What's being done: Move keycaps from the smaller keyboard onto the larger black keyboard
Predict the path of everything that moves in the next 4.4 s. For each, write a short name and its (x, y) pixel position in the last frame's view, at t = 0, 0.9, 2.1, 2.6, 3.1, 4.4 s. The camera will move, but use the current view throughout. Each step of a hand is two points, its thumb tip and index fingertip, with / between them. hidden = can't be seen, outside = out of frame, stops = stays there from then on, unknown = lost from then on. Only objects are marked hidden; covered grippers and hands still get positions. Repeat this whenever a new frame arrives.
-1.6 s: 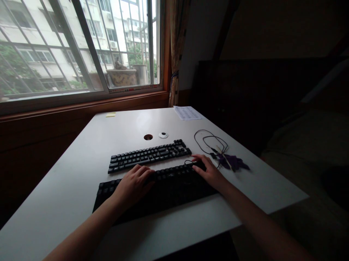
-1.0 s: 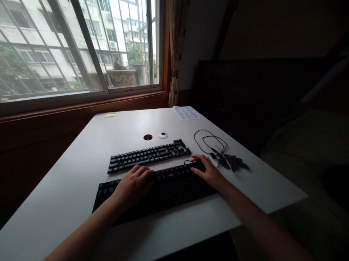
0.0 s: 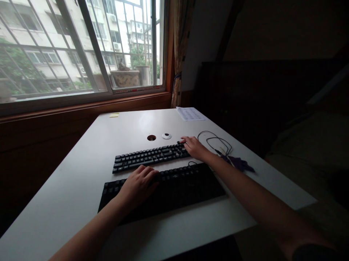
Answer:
black keycap: (179, 143) (174, 142) (177, 142) (201, 163) (202, 166) (201, 167)
right hand: (185, 144)/(180, 139) (179, 143)/(174, 138) (179, 144)/(173, 140) (203, 166)/(197, 160) (205, 169)/(200, 165) (204, 171)/(199, 167)

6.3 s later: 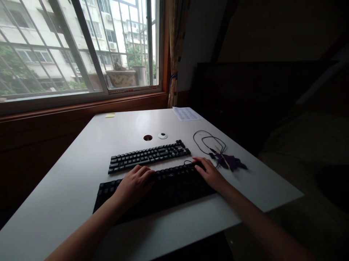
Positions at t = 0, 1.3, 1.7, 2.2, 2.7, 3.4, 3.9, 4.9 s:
left hand: (151, 182)/(155, 174) (151, 183)/(155, 173) (142, 178)/(147, 170) (100, 188)/(102, 179) (103, 192)/(106, 183) stops
right hand: (197, 166)/(193, 159) (198, 166)/(194, 159) (197, 167)/(193, 159) (198, 167)/(193, 159) (197, 166)/(193, 158) (200, 170)/(194, 169) (199, 174)/(191, 170) (200, 171)/(196, 160)

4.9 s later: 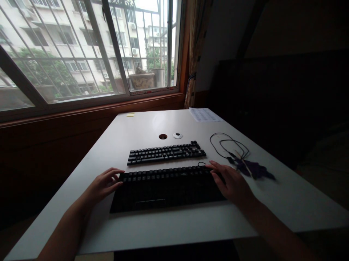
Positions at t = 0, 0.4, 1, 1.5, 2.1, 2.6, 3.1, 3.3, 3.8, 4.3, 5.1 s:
black keycap: (193, 143) (193, 143) (193, 143) (193, 143) (193, 143) (193, 143) (188, 140) (188, 139) (207, 157) (216, 167) (214, 168)
right hand: (215, 175)/(211, 162) (214, 175)/(207, 167) (215, 174)/(209, 165) (212, 154)/(205, 150) (198, 143)/(193, 141) (193, 139)/(190, 137) (189, 141)/(186, 139) (188, 140)/(185, 138) (211, 160)/(208, 156) (219, 170)/(217, 168) (217, 171)/(215, 170)

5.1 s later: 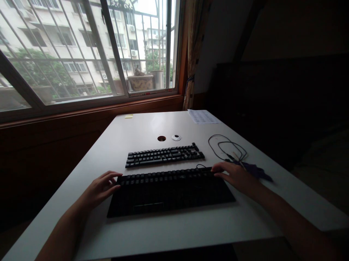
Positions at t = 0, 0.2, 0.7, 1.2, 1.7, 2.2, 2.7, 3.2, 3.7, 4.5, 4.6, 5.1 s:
right hand: (215, 173)/(213, 172) (216, 173)/(213, 172) (218, 167)/(216, 163) stops

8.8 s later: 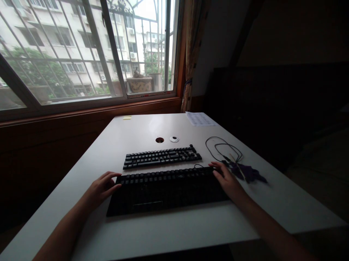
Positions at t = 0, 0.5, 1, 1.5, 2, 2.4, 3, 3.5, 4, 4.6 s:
black keycap: (191, 146) (191, 146) (191, 146) (192, 146) (201, 149) (208, 157) (207, 155) (215, 164) (215, 167) (214, 169)
right hand: (214, 171)/(211, 164) (215, 171)/(212, 163) (204, 151)/(199, 143) (197, 147)/(191, 141) (206, 149)/(200, 144) (214, 157)/(207, 150) (210, 157)/(204, 152) (218, 165)/(213, 159) (220, 172)/(215, 167) (219, 172)/(215, 169)

